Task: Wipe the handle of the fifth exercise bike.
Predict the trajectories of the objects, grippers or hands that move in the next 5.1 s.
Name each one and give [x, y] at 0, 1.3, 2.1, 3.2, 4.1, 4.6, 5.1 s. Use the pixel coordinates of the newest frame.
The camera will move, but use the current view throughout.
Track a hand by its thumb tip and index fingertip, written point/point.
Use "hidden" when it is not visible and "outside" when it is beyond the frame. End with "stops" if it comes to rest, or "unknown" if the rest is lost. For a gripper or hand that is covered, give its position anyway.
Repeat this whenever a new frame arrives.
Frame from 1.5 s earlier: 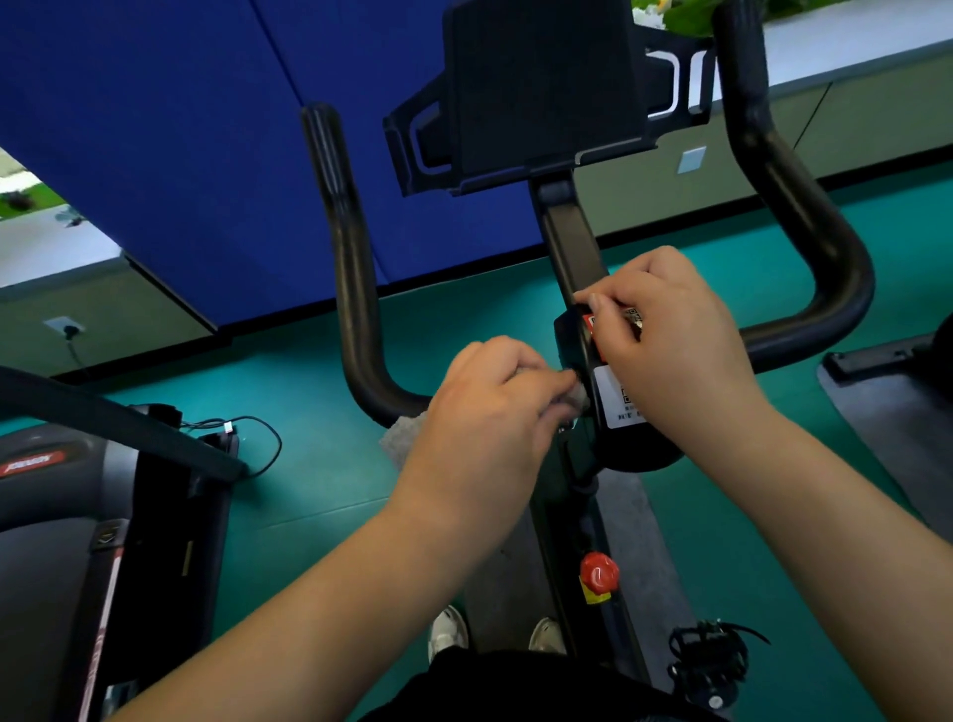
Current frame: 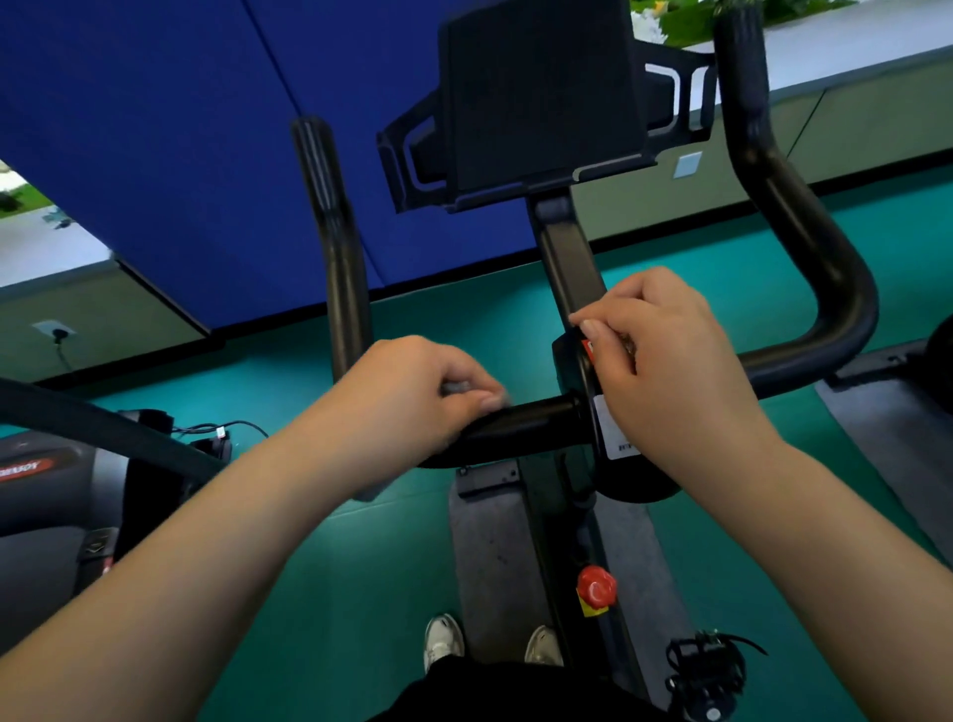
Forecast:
gray rag: [372, 490] [232, 322] [238, 306] [364, 350] [355, 405] [316, 351] [379, 488]
left hand: [511, 394]/[514, 397] [386, 364]/[396, 366] [392, 355]/[391, 365] [384, 363]/[392, 360] [398, 399]/[415, 393] [353, 337]/[323, 312] [300, 318]/[323, 338]
right hand: [593, 319]/[577, 320] [536, 308]/[533, 307] [536, 305]/[534, 305] [535, 303]/[532, 309] [540, 300]/[533, 303] [309, 391]/[324, 304] [394, 468]/[440, 412]

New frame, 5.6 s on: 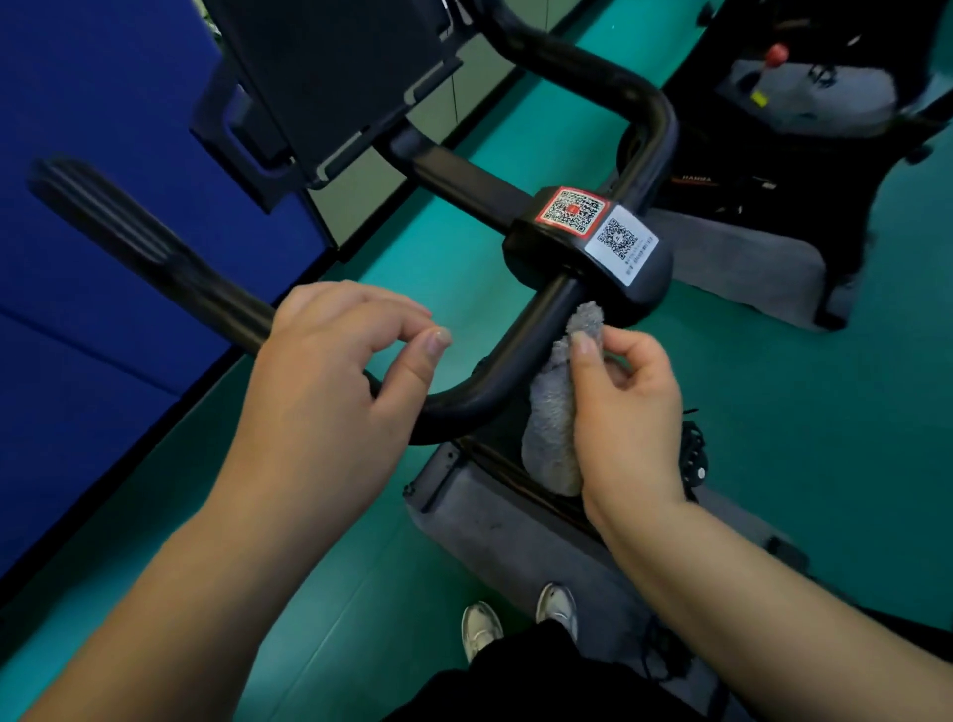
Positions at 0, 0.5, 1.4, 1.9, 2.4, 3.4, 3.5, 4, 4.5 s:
gray rag: [557, 409] [519, 467] [512, 447] [478, 463] [428, 481] [390, 423] [474, 411] [371, 379] [189, 281]
left hand: [436, 325]/[440, 347] [446, 329]/[442, 348] [321, 359]/[332, 339] [294, 364]/[334, 329] [265, 369]/[297, 315] [258, 356]/[296, 311] [261, 356]/[295, 312] [180, 290]/[191, 248] [142, 249]/[138, 201]
right hand: [577, 336]/[581, 334] [530, 396]/[535, 403] [553, 375]/[548, 371] [538, 401]/[533, 395] [469, 431]/[468, 408] [389, 418]/[416, 369] [470, 403]/[505, 361] [367, 370]/[396, 334] [196, 303]/[208, 249]

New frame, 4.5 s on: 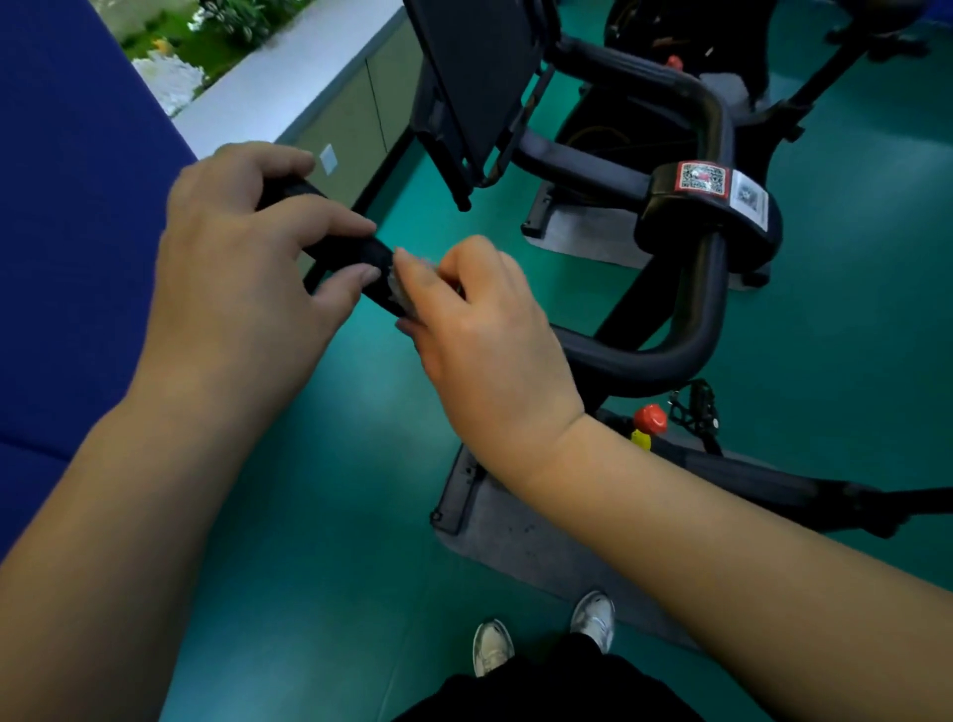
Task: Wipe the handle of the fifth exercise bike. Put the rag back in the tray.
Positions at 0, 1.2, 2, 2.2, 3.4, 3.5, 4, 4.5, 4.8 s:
gray rag: [401, 289] [497, 405] [425, 444] [374, 413] [256, 301] [262, 290] [288, 217] [361, 142] [398, 88]
left hand: [361, 261]/[350, 215] [356, 311]/[351, 236] [306, 492]/[291, 458] [253, 479]/[244, 448] [152, 298]/[159, 269] [160, 282]/[168, 256] [194, 203]/[204, 179] [287, 128]/[297, 112] [325, 75]/[331, 60]
right hand: [413, 308]/[415, 254] [506, 395]/[472, 367] [392, 398]/[376, 373] [332, 393]/[330, 357] [219, 245]/[239, 249] [227, 235]/[248, 238] [271, 163]/[290, 168] [355, 97]/[366, 103] [390, 46]/[401, 52]

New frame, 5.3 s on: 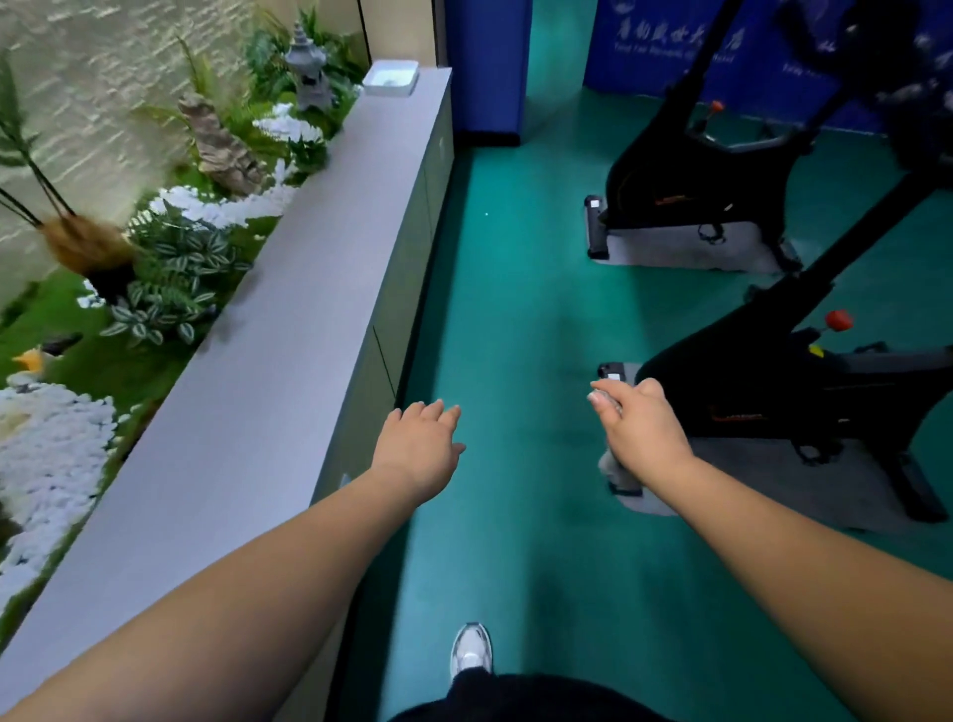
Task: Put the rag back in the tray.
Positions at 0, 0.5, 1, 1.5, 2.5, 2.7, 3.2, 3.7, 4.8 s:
gray rag: [615, 462] [605, 300] [607, 196] [585, 145] [577, 80] [567, 66] [546, 39] [501, 17] [411, 18]
left hand: [461, 436]/[455, 398] [485, 284]/[478, 260] [504, 186]/[497, 172] [502, 126]/[500, 116] [520, 78]/[514, 75] [513, 69]/[508, 66] [501, 48]/[495, 45] [475, 33]/[465, 33] [401, 41]/[389, 43]
right hand: [595, 395]/[595, 385] [595, 252]/[595, 251] [599, 154]/[600, 156] [579, 111]/[581, 113] [569, 59]/[570, 61] [561, 48]/[560, 48] [538, 26]/[535, 25] [499, 14]/[491, 11] [406, 18]/[398, 15]

